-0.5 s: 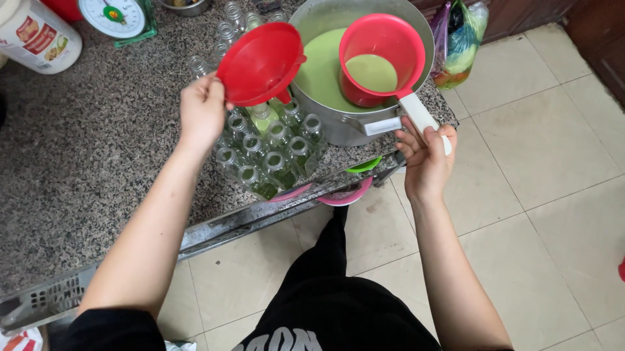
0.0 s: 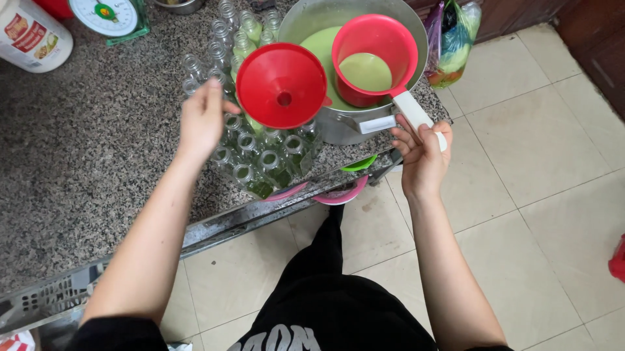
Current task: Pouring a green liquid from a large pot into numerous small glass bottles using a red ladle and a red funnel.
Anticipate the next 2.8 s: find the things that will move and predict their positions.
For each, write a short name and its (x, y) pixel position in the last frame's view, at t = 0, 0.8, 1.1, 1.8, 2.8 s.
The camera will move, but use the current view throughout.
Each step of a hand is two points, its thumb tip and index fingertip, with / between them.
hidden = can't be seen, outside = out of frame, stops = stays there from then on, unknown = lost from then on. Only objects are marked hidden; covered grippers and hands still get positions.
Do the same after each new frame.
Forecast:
red ladle with white handle: (375, 59) (371, 17) (337, 26) (303, 45) (284, 49)
left hand: (215, 82)/(224, 84) (201, 217)/(146, 200) stops
right hand: (425, 127)/(434, 124) (444, 97)/(464, 87) (426, 89)/(450, 86) (381, 99)/(407, 95) (365, 102)/(388, 99)

